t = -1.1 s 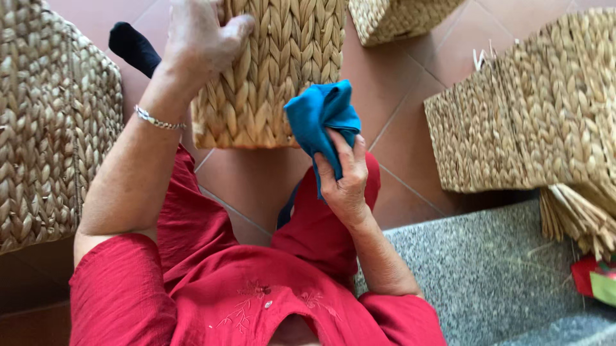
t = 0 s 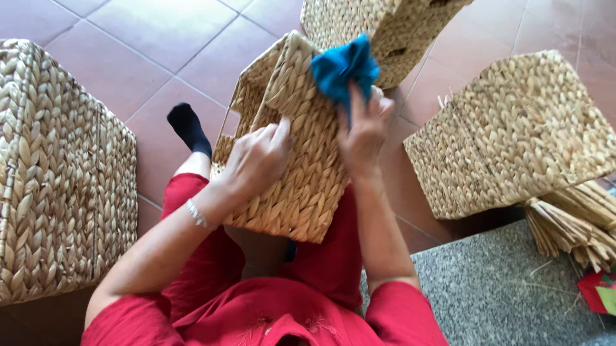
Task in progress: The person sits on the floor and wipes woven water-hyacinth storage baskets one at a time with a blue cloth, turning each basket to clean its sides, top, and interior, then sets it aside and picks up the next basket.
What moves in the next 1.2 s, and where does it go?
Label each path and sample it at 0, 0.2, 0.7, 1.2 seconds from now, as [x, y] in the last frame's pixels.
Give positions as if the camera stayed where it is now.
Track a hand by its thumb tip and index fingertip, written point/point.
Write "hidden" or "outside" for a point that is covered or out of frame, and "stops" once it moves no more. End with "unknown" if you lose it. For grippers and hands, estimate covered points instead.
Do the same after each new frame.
woven water-hyacinth basket: [289, 142] [297, 140] [281, 136] [284, 122]
blue cloth: [346, 70] [320, 115] [322, 35] [225, 216]
left hand: [288, 141]/[289, 119] [247, 157]/[232, 134] [234, 165]/[237, 178] [208, 161]/[220, 177]
right hand: [347, 113]/[354, 83] [327, 161]/[325, 136] [319, 80]/[325, 55] [256, 230]/[243, 218]

